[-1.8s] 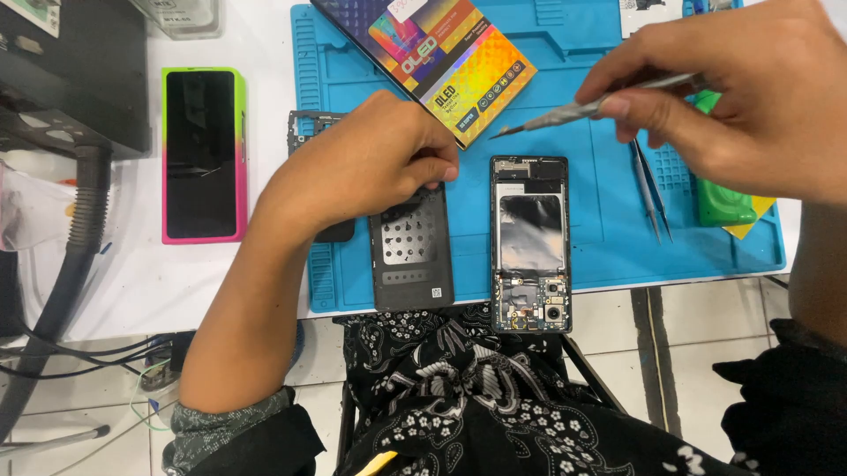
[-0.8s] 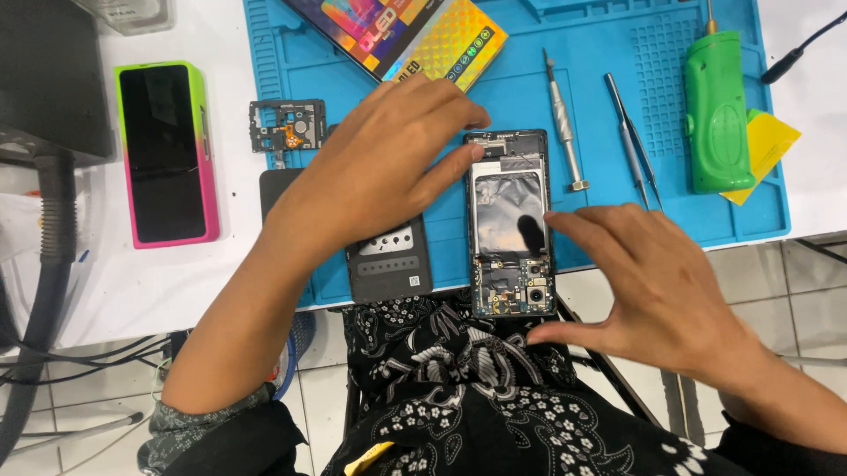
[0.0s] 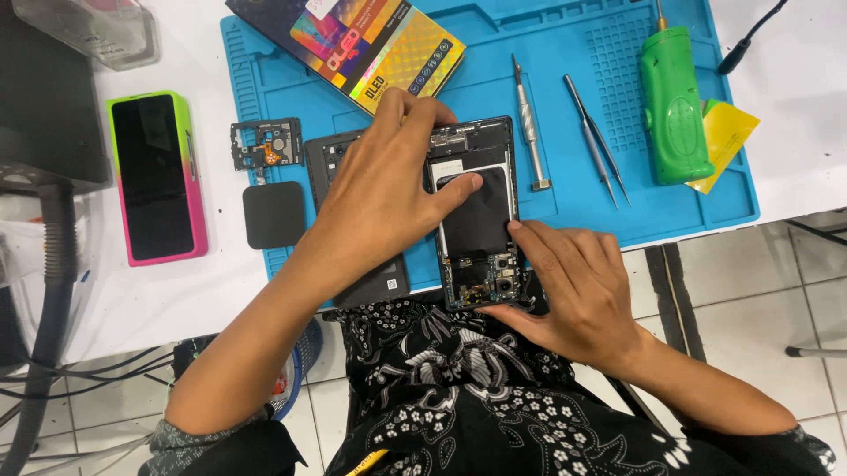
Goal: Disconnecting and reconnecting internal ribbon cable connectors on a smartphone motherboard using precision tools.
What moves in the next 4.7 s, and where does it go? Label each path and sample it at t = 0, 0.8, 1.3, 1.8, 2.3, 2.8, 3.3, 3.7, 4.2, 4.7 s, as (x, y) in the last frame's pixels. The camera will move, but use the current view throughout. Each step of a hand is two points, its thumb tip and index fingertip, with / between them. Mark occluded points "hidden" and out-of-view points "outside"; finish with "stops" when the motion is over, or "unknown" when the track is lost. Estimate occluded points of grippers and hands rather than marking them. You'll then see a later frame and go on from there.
opened smartphone with exposed internals: (476, 214) (485, 289) (495, 325) (512, 362) (512, 366) stops
metal tweezers with blue-grey grips: (594, 141) (590, 137) (647, 116) (689, 184) (668, 193) (656, 190) (649, 184) (626, 168) (711, 242) (711, 262)
left hand: (478, 178)/(448, 126) (469, 242)/(467, 202) (481, 264)/(499, 221) (525, 294)/(536, 266) (524, 304)/(535, 269) (524, 305)/(535, 275) (524, 307)/(530, 282) stops
right hand: (473, 305)/(514, 226) (598, 151)/(621, 166) (655, 133)/(653, 147) (626, 229)/(646, 194) (593, 237)/(621, 206) (594, 241)/(618, 211) (582, 233)/(603, 205) (577, 223)/(592, 194) (657, 273)/(696, 239) (646, 285)/(665, 267)

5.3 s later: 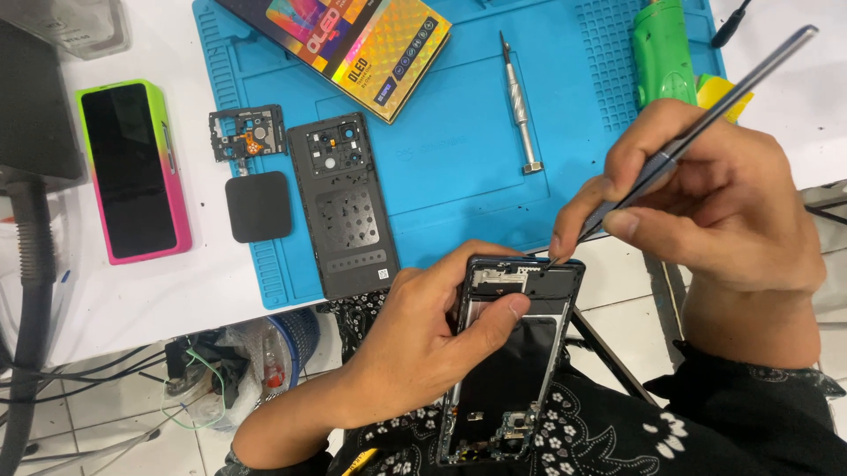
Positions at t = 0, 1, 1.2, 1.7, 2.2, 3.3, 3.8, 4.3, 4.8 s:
opened smartphone with exposed internals: (508, 361) (504, 363) (503, 358) (491, 348) (495, 355) (485, 335) (482, 303) (470, 274) (459, 273)
silver precision screwdriver: (519, 104) (519, 104) (519, 104) (519, 104) (519, 104) (519, 104) (519, 104) (519, 104) (632, 87)
metal tweezers with blue-grey grips: (668, 156) (640, 154) (675, 162) (702, 197) (707, 259) (705, 280) (693, 135) (559, 92) (569, 139)
left hand: (522, 300)/(523, 274) (518, 300)/(520, 274) (511, 298)/(511, 276) (499, 292)/(501, 256) (503, 303)/(501, 259) (485, 281)/(480, 232) (472, 271)/(479, 213) (457, 236)/(467, 205) (445, 236)/(458, 205)
right hand: (611, 219)/(614, 190) (598, 214)/(597, 189) (620, 213)/(627, 186) (699, 206)/(716, 184) (678, 259)/(697, 260) (690, 286)/(748, 273) (691, 160)/(650, 123) (531, 121)/(565, 129) (659, 95)/(658, 95)

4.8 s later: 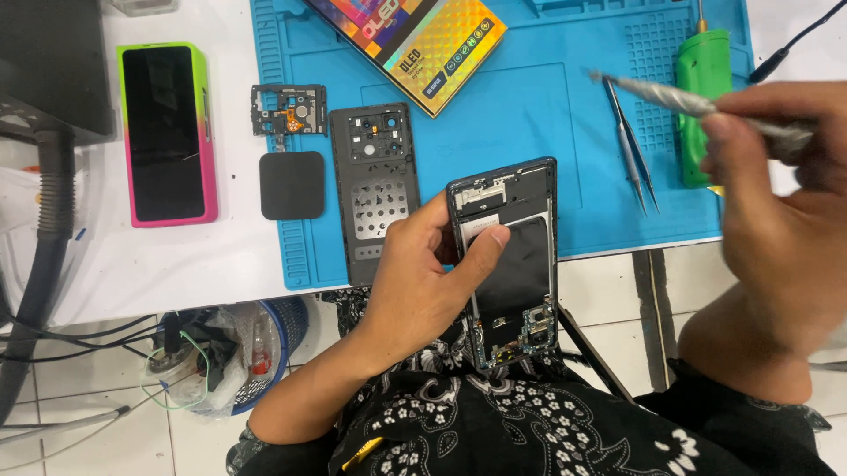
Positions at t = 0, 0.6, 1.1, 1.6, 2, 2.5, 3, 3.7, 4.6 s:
opened smartphone with exposed internals: (508, 267) (506, 269) (508, 264) (508, 271) (505, 267) (507, 268) (505, 270) (495, 279) (296, 297)
silver precision screwdriver: (695, 104) (645, 239) (633, 240) (620, 246) (624, 244) (632, 246) (628, 248) (628, 257) (452, 196)
left hand: (503, 228)/(512, 200) (501, 228)/(509, 207) (506, 233)/(505, 229) (505, 238)/(506, 234) (500, 237)/(499, 227) (505, 240)/(504, 230) (503, 240)/(500, 235) (489, 245)/(488, 230) (272, 253)/(270, 230)
right hand: (718, 116)/(718, 116) (687, 267)/(679, 247) (649, 259)/(658, 247) (627, 293)/(620, 246) (653, 302)/(639, 235) (668, 284)/(652, 249) (675, 287)/(639, 251) (662, 286)/(635, 248) (464, 206)/(448, 191)

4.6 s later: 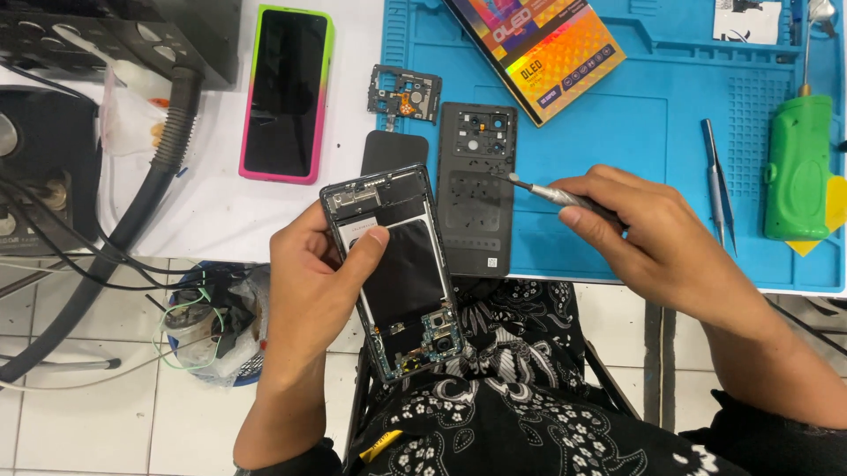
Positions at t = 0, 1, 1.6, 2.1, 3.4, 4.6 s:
opened smartphone with exposed internals: (396, 274) (402, 287) (435, 288) (519, 304) (608, 370) (604, 372)
silver precision screwdriver: (572, 201) (533, 219) (575, 191) (651, 172) stops
metal tweezers with blue-grey grips: (719, 188) (719, 188) (719, 188) (690, 147) (818, 221) (806, 319)
left hand: (383, 228)/(381, 207) (389, 236)/(391, 222) (423, 238)/(428, 217) (517, 253)/(514, 252) (638, 316)/(603, 331) (635, 319)/(601, 331)
right hand: (573, 213)/(552, 197) (539, 230)/(500, 188) (579, 215)/(556, 140) (678, 164)/(694, 153) (800, 237)/(804, 216) (782, 321)/(802, 296)

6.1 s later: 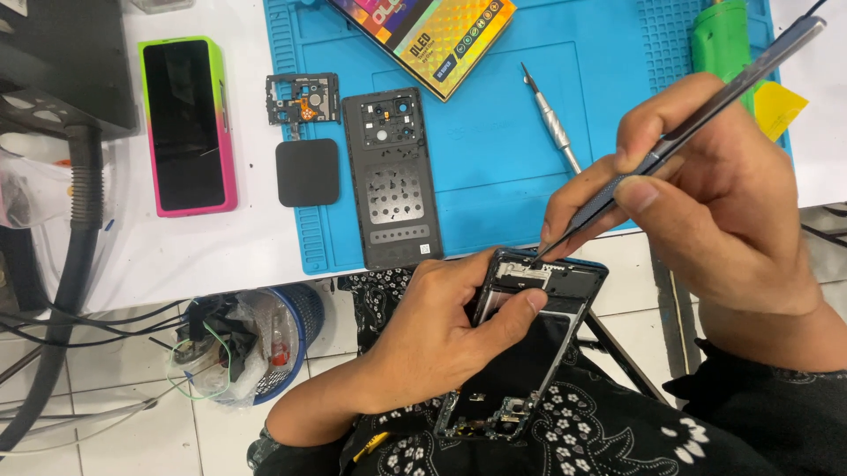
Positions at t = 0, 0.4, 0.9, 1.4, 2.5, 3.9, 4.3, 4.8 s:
opened smartphone with exposed internals: (516, 350) (512, 343) (510, 347) (509, 348) (507, 354) (515, 329) (528, 317) (529, 304)
metal tweezers with blue-grey grips: (675, 143) (722, 205) (720, 233) (704, 166) (762, 337) (760, 213) (764, 213) (747, 213)
left hand: (539, 294)/(526, 295) (525, 285)/(510, 297) (526, 287)/(509, 305) (531, 291)/(516, 301) (527, 291)/(494, 314) (522, 249)/(532, 241) (535, 243)/(542, 240) (532, 243)/(525, 251)
right hand: (630, 179)/(636, 160) (731, 206)/(735, 190) (702, 233)/(720, 212) (667, 191)/(663, 177) (677, 312)/(690, 322) (785, 227)/(774, 210) (796, 226)/(782, 212) (790, 224)/(771, 215)

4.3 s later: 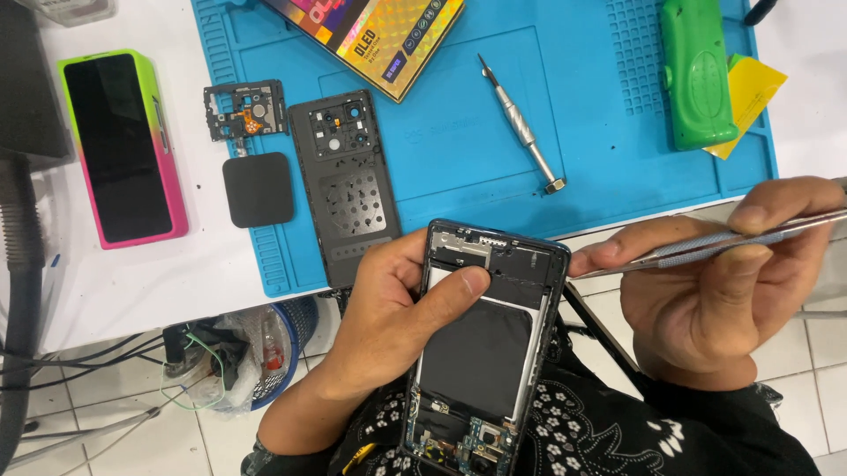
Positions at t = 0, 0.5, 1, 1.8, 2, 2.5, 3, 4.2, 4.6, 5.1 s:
opened smartphone with exposed internals: (480, 350) (480, 338) (474, 346) (463, 338) (467, 341) (468, 356) (456, 362) (431, 371) (435, 388) (432, 393)
metal tweezers with blue-grey grips: (715, 246) (701, 241) (673, 206) (591, 88) (571, 93) (565, 110) stops
left hand: (483, 270)/(495, 262) (479, 273)/(476, 277) (483, 284)/(486, 287) (476, 275)/(474, 285) (479, 272)/(473, 291) (483, 288)/(488, 295) (469, 289)/(478, 290) (432, 300)/(431, 281) (449, 321)/(446, 290) (446, 320)/(442, 286)
right hand: (757, 248)/(744, 226) (752, 242)/(735, 226) (751, 205)/(724, 166) (577, 102)/(592, 73) (560, 106)/(594, 81) outside outside (546, 243)/(533, 245) (513, 293)/(503, 292) (490, 294)/(472, 288)

